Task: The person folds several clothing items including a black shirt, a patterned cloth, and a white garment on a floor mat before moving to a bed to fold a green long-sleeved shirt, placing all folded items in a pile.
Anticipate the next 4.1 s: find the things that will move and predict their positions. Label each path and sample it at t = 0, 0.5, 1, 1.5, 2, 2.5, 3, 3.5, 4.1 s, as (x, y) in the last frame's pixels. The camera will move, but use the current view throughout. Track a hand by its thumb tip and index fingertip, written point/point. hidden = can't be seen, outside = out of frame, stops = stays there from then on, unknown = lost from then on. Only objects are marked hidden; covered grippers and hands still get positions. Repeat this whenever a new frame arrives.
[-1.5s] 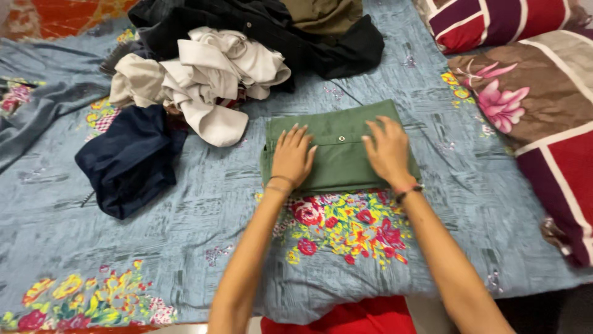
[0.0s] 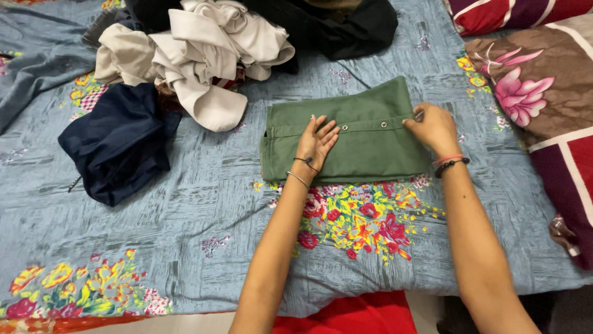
green button-up shirt: (345, 135) (340, 129) (324, 116) (314, 123) (315, 122) (315, 118) (317, 109) (320, 88) (319, 110)
left hand: (311, 118)/(325, 117) (326, 113)/(336, 115) (283, 121)/(294, 118) (283, 146)/(271, 122) (304, 130)/(291, 106) (285, 132)/(270, 114) (285, 130)/(271, 117) (285, 136)/(259, 113) (282, 139)/(279, 132)
right hand: (404, 123)/(416, 113) (376, 88)/(383, 75) (294, 108)/(299, 91) (303, 107)/(304, 90) (309, 136)/(315, 107) (344, 117)/(362, 103) (333, 105)/(334, 93) (330, 111)/(309, 89) (350, 125)/(357, 116)

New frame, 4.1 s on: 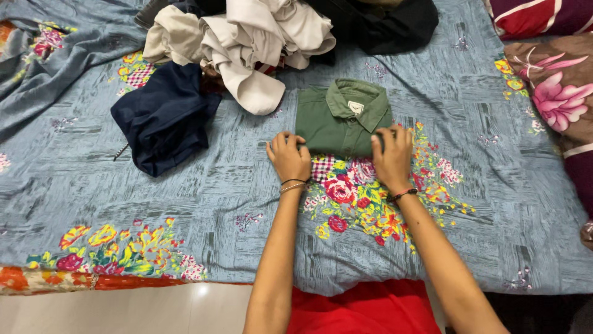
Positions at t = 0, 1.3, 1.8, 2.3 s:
green button-up shirt: (343, 121) (357, 136) (341, 68) (253, 24)
left hand: (303, 147)/(301, 140) (320, 140)/(302, 117) (295, 92)/(284, 59) (225, 71)/(197, 36)
right hand: (373, 138)/(380, 129) (398, 143)/(394, 138) (383, 67)/(375, 56) (302, 18)/outside

